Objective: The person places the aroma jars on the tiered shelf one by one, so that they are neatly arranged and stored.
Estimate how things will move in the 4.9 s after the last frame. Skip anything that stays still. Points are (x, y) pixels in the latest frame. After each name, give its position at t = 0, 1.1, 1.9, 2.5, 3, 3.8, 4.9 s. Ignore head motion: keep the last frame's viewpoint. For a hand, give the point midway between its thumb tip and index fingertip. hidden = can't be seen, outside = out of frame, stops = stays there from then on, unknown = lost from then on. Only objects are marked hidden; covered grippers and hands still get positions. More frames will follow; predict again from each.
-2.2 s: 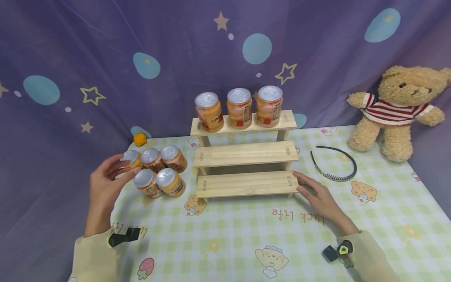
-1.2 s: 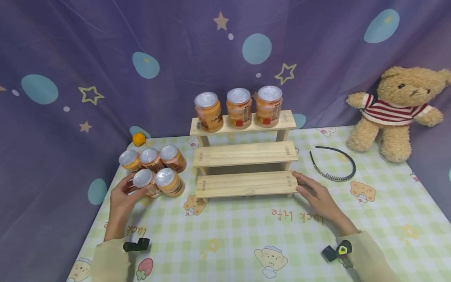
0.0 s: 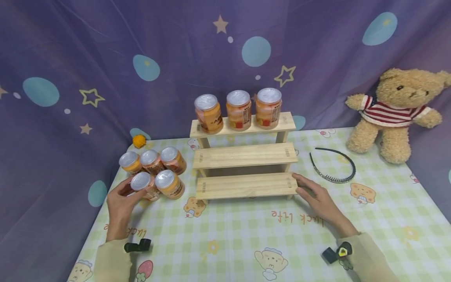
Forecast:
orange aroma jar with silver lid: (145, 186) (129, 178) (149, 164) (180, 155) (210, 151) (246, 146) (271, 142)
left hand: (137, 182) (118, 175) (139, 159) (170, 149) (203, 145) (242, 139) (270, 136)

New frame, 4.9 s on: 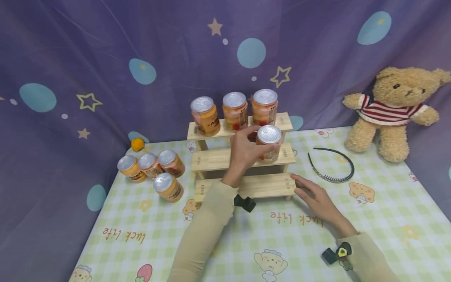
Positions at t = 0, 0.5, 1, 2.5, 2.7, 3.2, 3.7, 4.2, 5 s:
left hand: (267, 137) (267, 137) (258, 137) (160, 159) (155, 165) (154, 176) (159, 182) stops

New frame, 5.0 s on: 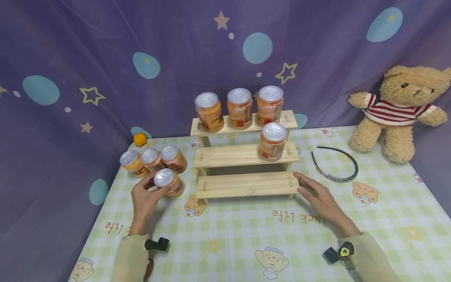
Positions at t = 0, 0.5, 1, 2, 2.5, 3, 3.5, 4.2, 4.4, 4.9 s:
orange aroma jar with silver lid: (169, 183) (164, 178) (166, 169) (209, 153) (230, 147) (240, 144) stops
left hand: (161, 178) (156, 172) (157, 164) (203, 145) (226, 140) (237, 138) (241, 137) (231, 137) (223, 140) (190, 150)

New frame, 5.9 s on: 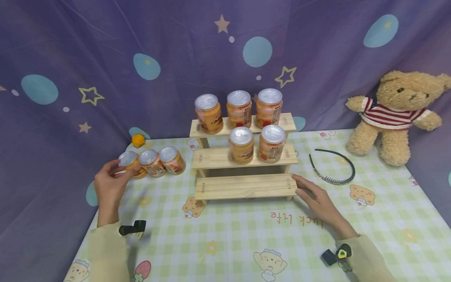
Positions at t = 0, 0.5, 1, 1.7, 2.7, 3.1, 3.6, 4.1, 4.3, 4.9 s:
orange aroma jar with silver lid: (131, 164) (131, 164) (132, 164) (130, 165) (112, 154) (119, 149) (150, 145) (182, 146) (191, 146) (211, 148)
left hand: (123, 163) (119, 163) (123, 160) (119, 160) (100, 148) (109, 143) (140, 139) (175, 139) (184, 139) (204, 140)

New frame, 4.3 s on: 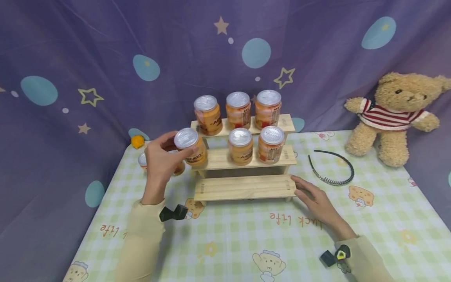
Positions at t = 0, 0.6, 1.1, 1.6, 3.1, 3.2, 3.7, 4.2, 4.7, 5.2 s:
orange aroma jar with silver lid: (190, 147) (210, 148) stops
left hand: (184, 140) (204, 141) (206, 141) (199, 140) (136, 157) (137, 158) (142, 160) (143, 159) (138, 159) (126, 160)

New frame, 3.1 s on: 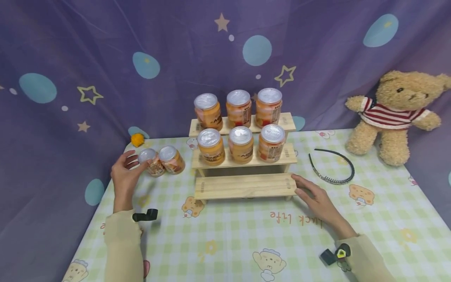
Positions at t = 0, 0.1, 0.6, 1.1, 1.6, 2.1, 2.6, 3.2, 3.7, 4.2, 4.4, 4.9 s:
orange aroma jar with silver lid: (151, 162) (151, 162) (152, 162) (151, 163) (147, 163) (135, 163) (140, 162) (164, 167) (192, 172) (222, 177) (231, 180) (249, 181)
left hand: (136, 155) (137, 156) (142, 158) (143, 158) (138, 158) (126, 159) (130, 157) (154, 162) (182, 167) (216, 172) (227, 175) (246, 177)

